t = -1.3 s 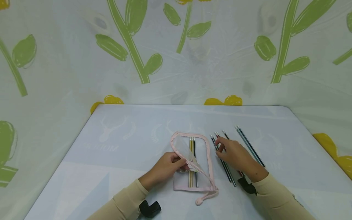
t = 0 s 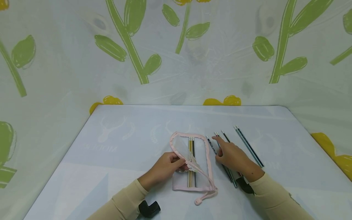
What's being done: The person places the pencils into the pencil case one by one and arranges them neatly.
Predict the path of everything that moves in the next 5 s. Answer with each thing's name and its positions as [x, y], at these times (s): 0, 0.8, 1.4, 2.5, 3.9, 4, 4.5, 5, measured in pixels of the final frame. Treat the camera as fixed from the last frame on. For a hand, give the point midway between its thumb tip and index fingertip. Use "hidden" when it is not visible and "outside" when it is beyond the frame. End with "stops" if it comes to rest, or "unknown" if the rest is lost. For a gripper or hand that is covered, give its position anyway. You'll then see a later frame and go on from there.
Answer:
dark blue striped pencil: [218, 158] [218, 155] [217, 151] [219, 145] [211, 150] [210, 152] [207, 155] [204, 159]
right hand: [214, 147] [213, 144] [213, 140] [218, 136] [211, 140] [210, 140] [208, 142] [202, 146]

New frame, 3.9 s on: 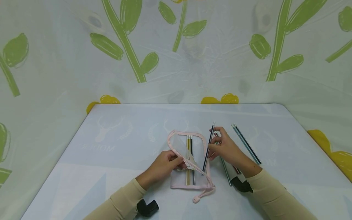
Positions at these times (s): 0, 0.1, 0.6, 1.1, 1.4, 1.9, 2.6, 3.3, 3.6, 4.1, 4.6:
dark blue striped pencil: [208, 149] [207, 151] [205, 153] [201, 157] [198, 158] [196, 160] stops
right hand: [208, 138] [208, 138] [205, 141] [200, 144] [196, 146] [193, 147] [192, 148] [193, 145] [199, 145] [212, 145] [215, 146]

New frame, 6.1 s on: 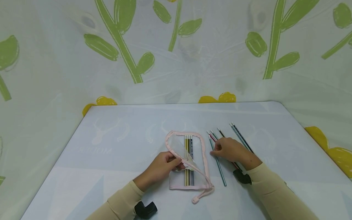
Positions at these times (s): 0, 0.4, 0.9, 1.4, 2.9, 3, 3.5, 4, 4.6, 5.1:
teal pencil: [217, 161] [217, 160] [214, 158] [212, 155] [211, 143] [212, 142] [207, 147] [203, 151] [199, 156] [196, 158]
right hand: [213, 155] [213, 155] [211, 151] [209, 148] [211, 134] [211, 133] [208, 134] [204, 139] [197, 144] [194, 146]

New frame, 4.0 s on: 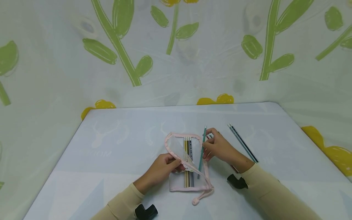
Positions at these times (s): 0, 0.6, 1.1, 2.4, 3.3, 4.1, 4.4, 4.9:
teal pencil: [202, 152] [198, 157] [195, 159] [193, 161] stops
right hand: [202, 140] [196, 145] [193, 147] [190, 150] [201, 146] [215, 147] stops

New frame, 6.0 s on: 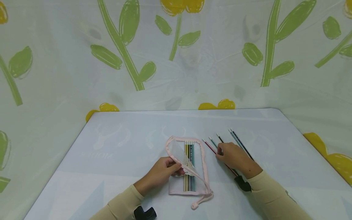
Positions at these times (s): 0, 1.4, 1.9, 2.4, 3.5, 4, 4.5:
red striped pencil: [219, 158] [219, 150] [218, 148] [216, 149] [211, 150] [208, 152] [206, 154]
right hand: [217, 157] [217, 149] [216, 141] [216, 139] [212, 141] [208, 142] [207, 145]

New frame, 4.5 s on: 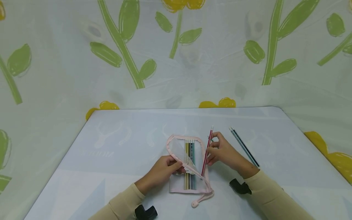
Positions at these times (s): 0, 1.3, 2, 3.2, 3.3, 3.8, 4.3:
red striped pencil: [207, 153] [198, 160] [196, 163] stops
right hand: [207, 143] [196, 151] [193, 155] [195, 160] [196, 160] [197, 159] [205, 151]

